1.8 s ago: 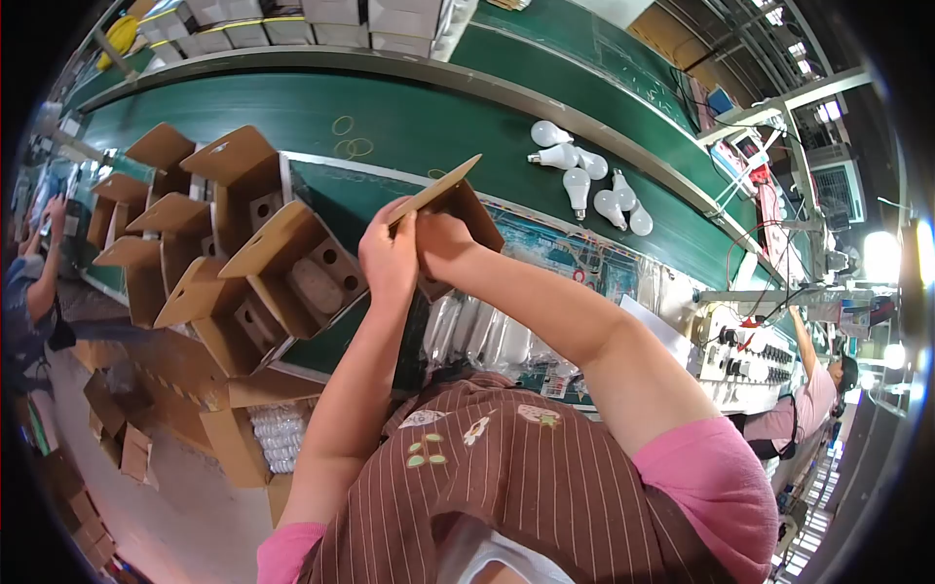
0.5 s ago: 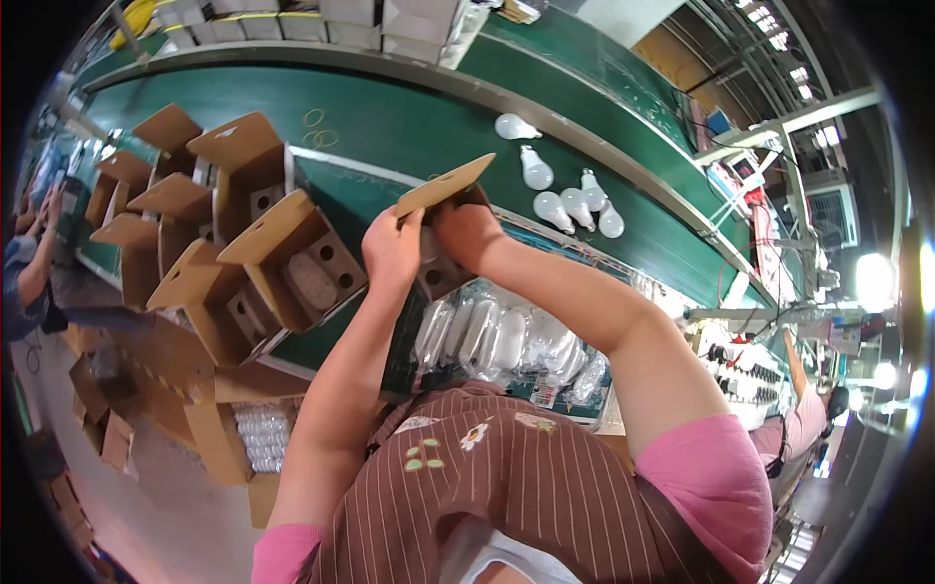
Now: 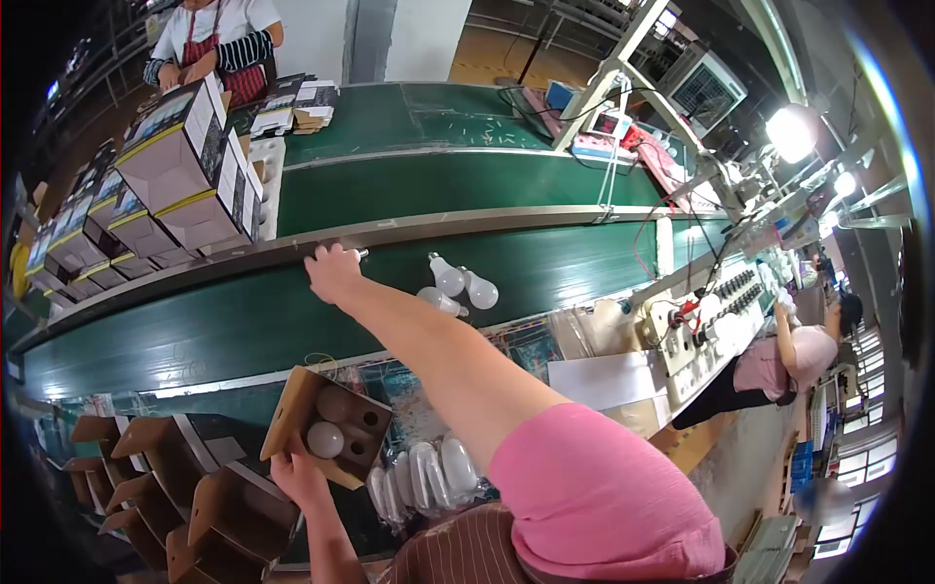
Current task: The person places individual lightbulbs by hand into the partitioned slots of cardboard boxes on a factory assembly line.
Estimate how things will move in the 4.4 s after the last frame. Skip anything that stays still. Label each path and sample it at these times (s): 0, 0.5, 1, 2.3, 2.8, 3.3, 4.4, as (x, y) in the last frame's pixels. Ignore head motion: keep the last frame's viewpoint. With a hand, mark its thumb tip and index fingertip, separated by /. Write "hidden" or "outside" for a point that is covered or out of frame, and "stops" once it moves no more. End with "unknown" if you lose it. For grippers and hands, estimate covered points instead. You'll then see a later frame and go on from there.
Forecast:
cardboard bulb box: (333, 426) (308, 447) (317, 441) (310, 423) (320, 458) (315, 457) (138, 468)
cardboard bulb box: (241, 518) (241, 518) (241, 518) (241, 518) (241, 518) (241, 518) (271, 458)
white light bulb: (345, 257) (304, 479) hidden hidden hidden (133, 483) (133, 483)
white light bulb: (432, 299) (432, 299) (432, 299) (359, 448) hidden hidden (174, 387)
white light bulb: (311, 398) (311, 398) (311, 398) (311, 398) (311, 398) (311, 398) (288, 331)
left hand: (291, 434)/(287, 423) (290, 430)/(292, 427) (291, 429)/(289, 424) (286, 421)/(277, 410) (292, 435)/(289, 429) (290, 431)/(287, 424) (208, 465)/(199, 455)
right hand: (319, 278)/(317, 267) (356, 444)/(335, 401) (353, 461)/(357, 451) (383, 473)/(365, 437) (367, 450)/(360, 436) (373, 442)/(363, 432) (308, 323)/(302, 296)

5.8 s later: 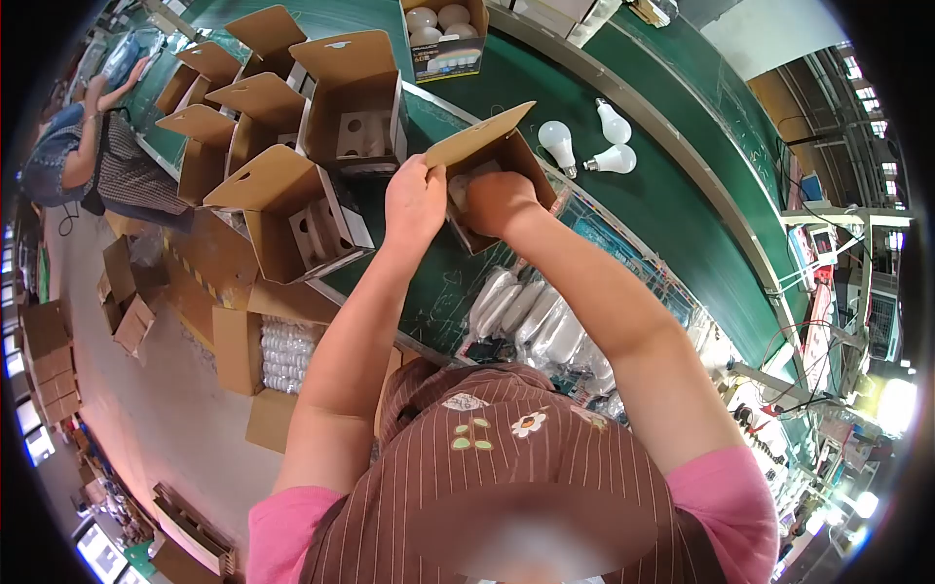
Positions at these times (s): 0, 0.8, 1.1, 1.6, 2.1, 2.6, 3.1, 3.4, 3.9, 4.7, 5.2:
cardboard bulb box: (489, 178) (491, 186) (491, 187) (486, 185) (492, 181) (471, 186) (490, 184) (492, 182) (495, 180) (486, 192) (493, 193)
white light bulb: (557, 143) (557, 143) (557, 143) (514, 176) (462, 189) stops
white light bulb: (614, 159) (614, 159) (614, 159) (614, 159) (614, 159) (614, 159) (614, 159) (614, 159) (614, 159) (614, 159) (541, 71)
right hand: (472, 213)/(480, 199) (486, 216)/(487, 201) (527, 79)/(537, 68) (521, 202)/(522, 148) (467, 211)/(467, 181) (476, 205)/(477, 200) (477, 229)/(491, 201) (492, 218)/(496, 195) (492, 214)/(495, 210) (521, 131)/(528, 138) (543, 81)/(563, 61)

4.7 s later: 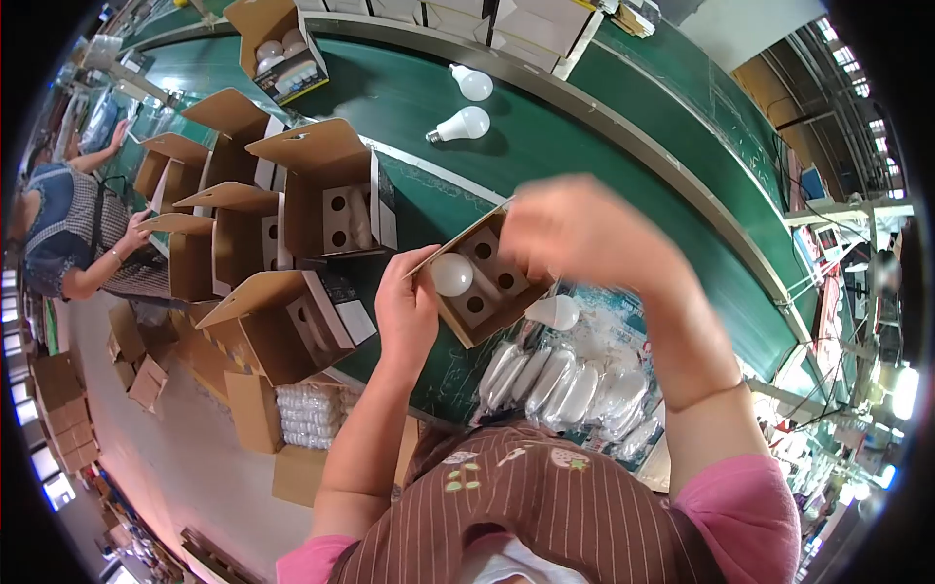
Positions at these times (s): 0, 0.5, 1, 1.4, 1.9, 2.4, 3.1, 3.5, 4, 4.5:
cardboard bulb box: (482, 277) (477, 265) (472, 290) (460, 294) (468, 233) (473, 277) (498, 291) (491, 296) (503, 302) (511, 296)
white light bulb: (555, 311) (555, 311) (555, 311) (555, 311) (555, 311) (555, 311) (555, 311) (604, 320) (513, 269) (523, 272)
white light bulb: (463, 124) (523, 123) (520, 298) (509, 279) (501, 264) (495, 254) stops
white light bulb: (472, 82) (472, 82) (472, 82) (472, 82) (403, 54) (544, 284) (490, 326) stops
left hand: (425, 269)/(432, 253) (427, 272)/(433, 251) (427, 262)/(429, 254) (427, 270)/(434, 252) (443, 279)/(438, 251) (428, 270)/(437, 253) (424, 265)/(427, 249) (432, 260)/(431, 246) (448, 257)/(451, 250) (446, 262)/(447, 256)
right hand: (513, 245)/(521, 244) (532, 142)/(551, 109) (557, 316)/(555, 279) (492, 268)/(488, 250) (404, 85)/(396, 67) (568, 309)/(555, 251) (571, 301)/(577, 279) (592, 341)/(603, 309) (520, 303)/(517, 293) (518, 311)/(516, 295)

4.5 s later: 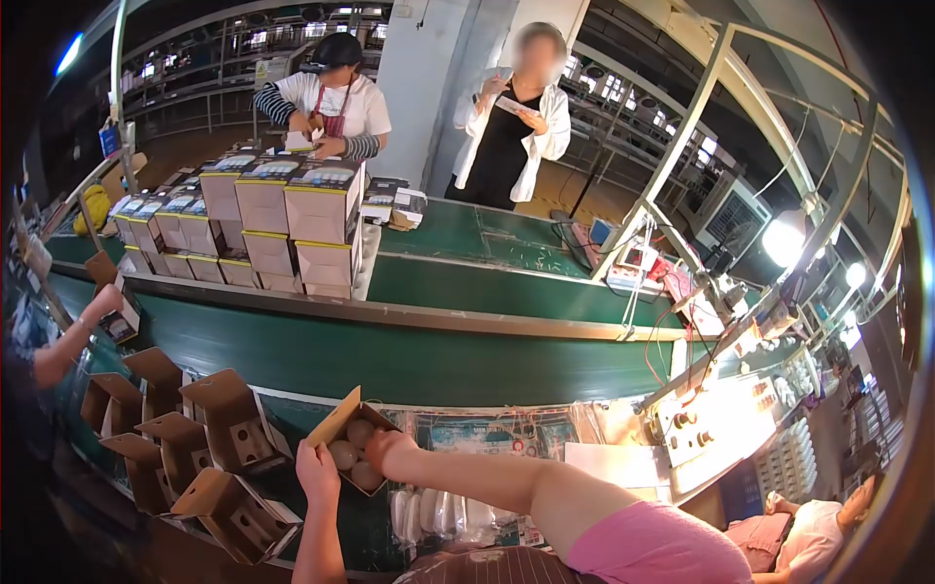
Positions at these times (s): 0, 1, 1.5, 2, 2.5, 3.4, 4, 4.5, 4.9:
cardboard bulb box: (355, 442) (351, 427) (320, 314) (315, 381) stops
white light bulb: (378, 439) (347, 376) (333, 345) hidden hidden hidden hidden hidden hidden
pile of plastic-wrapped remotes: (453, 515) (453, 515) (453, 515) (453, 515) (485, 505) stops
left hand: (320, 445)/(320, 442) (351, 518)/(345, 500) (362, 535)/(356, 520) (364, 538)/(359, 518) (413, 520)/(406, 500) (374, 499)/(341, 479) (164, 196)/(162, 202) (200, 160)/(200, 176) (193, 147)/(197, 157)
right hand: (387, 465)/(382, 456) (408, 458)/(400, 455) (340, 366)/(328, 352) (506, 474)/(504, 453) (557, 521)/(565, 503) (586, 475)/(583, 464) (454, 274)/(452, 273) (370, 169)/(374, 194) (348, 172)/(359, 196)

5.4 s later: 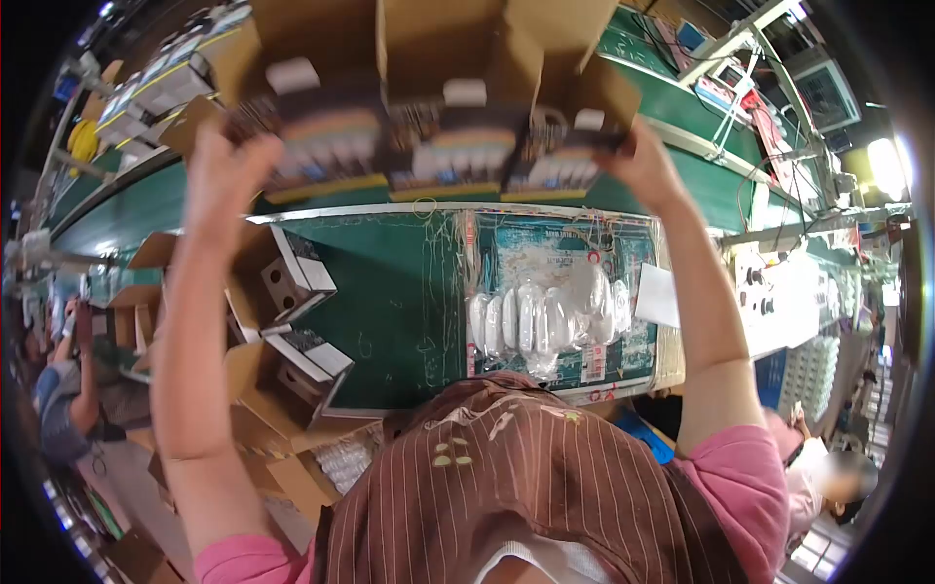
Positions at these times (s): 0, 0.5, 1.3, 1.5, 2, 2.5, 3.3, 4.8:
cardboard bulb box: (310, 117) (354, 276) (366, 286) stops
cardboard bulb box: (450, 109) (471, 251) stops
cardboard bulb box: (570, 109) (534, 209) (534, 209) (534, 209) (534, 209) (534, 209) (546, 211) (579, 219)
plastic-wrapped white remote: hidden hidden (619, 299) (613, 297) (564, 276) (599, 271) (538, 224) hidden
plastic-wrapped white remote: hidden hidden hidden hidden hidden hidden (579, 288) (601, 299)
left hand: (266, 141)/(256, 117) (386, 343)/(359, 320) (599, 318)/(602, 276) (604, 310)/(593, 284) (566, 292)/(553, 282) (589, 300)/(581, 275) (555, 172)/(537, 170) (608, 314)/(606, 275)
right hand: (592, 153)/(595, 117) (592, 267)/(584, 234) (630, 310)/(622, 284) (626, 320)/(615, 288) (574, 327)/(572, 298) (595, 292)/(589, 277) (529, 223)/(536, 224) (615, 322)/(604, 306)

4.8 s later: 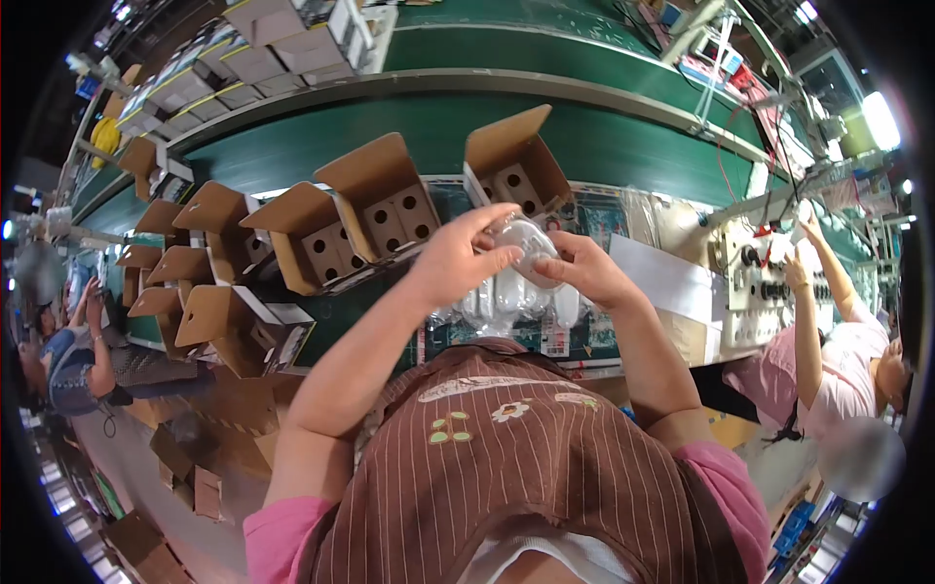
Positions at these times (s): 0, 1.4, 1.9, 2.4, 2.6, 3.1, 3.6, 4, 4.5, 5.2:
cardboard bulb box: (310, 241) (310, 241) (310, 241) (310, 241) (310, 241) (310, 241) (346, 277) (358, 281) (366, 287) (368, 291)
plastic-wrapped white remote: (527, 248) (396, 219) (395, 215) (404, 223) (404, 224) (402, 227) (402, 227) hidden hidden hidden
plastic-wrapped white remote: hidden hidden hidden hidden hidden (504, 274) (495, 284) (337, 292) (376, 296) hidden
left hand: (512, 250)/(511, 211) (345, 161)/(338, 165) (346, 163)/(337, 169) (348, 166)/(339, 171) (352, 168)/(342, 170) (258, 210)/(237, 182) (283, 271)/(274, 259) (312, 294)/(315, 293) (309, 300)/(311, 293) (310, 303)/(310, 291)
right hand: (534, 267)/(530, 254) (394, 212)/(402, 206) (401, 222)/(409, 209) (414, 226)/(416, 216) (407, 226)/(404, 215) (480, 280)/(495, 254) (506, 274)/(498, 268) (337, 296)/(352, 276) (378, 298)/(380, 286) (386, 313)/(382, 293)

